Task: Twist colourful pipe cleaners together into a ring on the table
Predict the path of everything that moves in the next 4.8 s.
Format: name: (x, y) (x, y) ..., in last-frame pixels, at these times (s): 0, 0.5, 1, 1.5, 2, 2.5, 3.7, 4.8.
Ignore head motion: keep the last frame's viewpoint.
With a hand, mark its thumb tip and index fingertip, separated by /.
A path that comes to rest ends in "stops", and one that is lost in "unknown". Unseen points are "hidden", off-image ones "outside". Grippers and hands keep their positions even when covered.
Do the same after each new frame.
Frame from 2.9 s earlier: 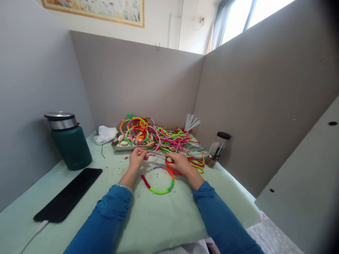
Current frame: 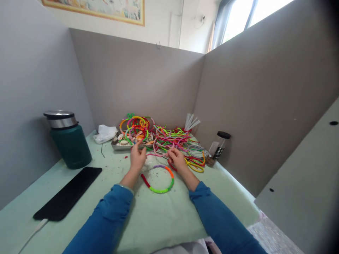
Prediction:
pink pipe cleaner: (157, 145) (160, 147) (157, 146) (156, 148) (152, 148) (149, 147) (148, 150) (148, 150)
left hand: (148, 149)/(144, 143) (159, 158)/(162, 160) (154, 159)/(157, 160) (160, 159)/(163, 157) (157, 157)/(159, 157) (153, 153)/(154, 153) (160, 160)/(159, 163) (159, 159)/(158, 158)
right hand: (169, 151)/(169, 154) (168, 152)/(169, 154) (169, 151)/(169, 154) (165, 155)/(165, 156) (162, 159)/(161, 160) (157, 166)/(157, 163) (162, 160)/(159, 158) (163, 160)/(159, 159)

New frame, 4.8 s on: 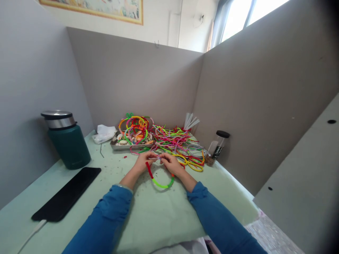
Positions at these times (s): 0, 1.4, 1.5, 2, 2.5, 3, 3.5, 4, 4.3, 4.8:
multicoloured pipe cleaner ring: (165, 186) (166, 190) (167, 190) (168, 193) (168, 195) (167, 195) (167, 195) (166, 194) stops
pink pipe cleaner: (147, 150) (147, 150) (147, 150) (146, 151) (147, 151) (148, 151) (148, 152) (148, 151) (150, 149) (154, 147)
right hand: (162, 160)/(159, 159) (160, 160)/(160, 163) (160, 160)/(160, 163) (159, 163)/(160, 166) (157, 164)/(157, 167) (158, 165)/(158, 168) (158, 165)/(158, 166) stops

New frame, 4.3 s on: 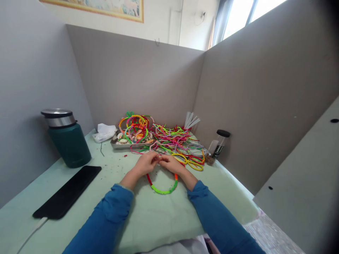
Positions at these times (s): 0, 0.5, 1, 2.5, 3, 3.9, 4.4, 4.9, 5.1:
multicoloured pipe cleaner ring: (166, 193) (165, 190) (166, 183) (164, 186) (164, 185) (164, 185) (167, 187) stops
pink pipe cleaner: (150, 147) (154, 146) (151, 142) (142, 146) stops
left hand: (157, 161)/(158, 162) (160, 160)/(162, 161) (159, 156)/(160, 157) (161, 157)/(162, 162) stops
right hand: (159, 163)/(157, 164) (160, 161)/(158, 162) (164, 155)/(163, 157) (162, 155)/(162, 157) stops

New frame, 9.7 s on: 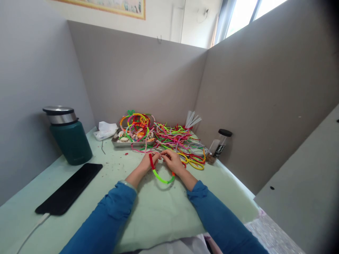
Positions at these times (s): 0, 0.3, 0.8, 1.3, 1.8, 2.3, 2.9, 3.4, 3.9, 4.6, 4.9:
multicoloured pipe cleaner ring: (167, 182) (167, 182) (166, 184) (166, 186) (168, 188) (172, 189) (168, 182) stops

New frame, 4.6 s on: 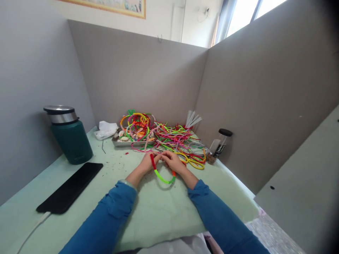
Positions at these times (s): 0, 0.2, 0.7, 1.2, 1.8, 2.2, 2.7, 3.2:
multicoloured pipe cleaner ring: (168, 182) (169, 182) (165, 182) (168, 179) (172, 174) (166, 179) (169, 182) (169, 188)
pink pipe cleaner: (146, 147) (145, 147) (144, 146) (143, 145) (144, 143) (142, 143) (139, 148) (131, 151)

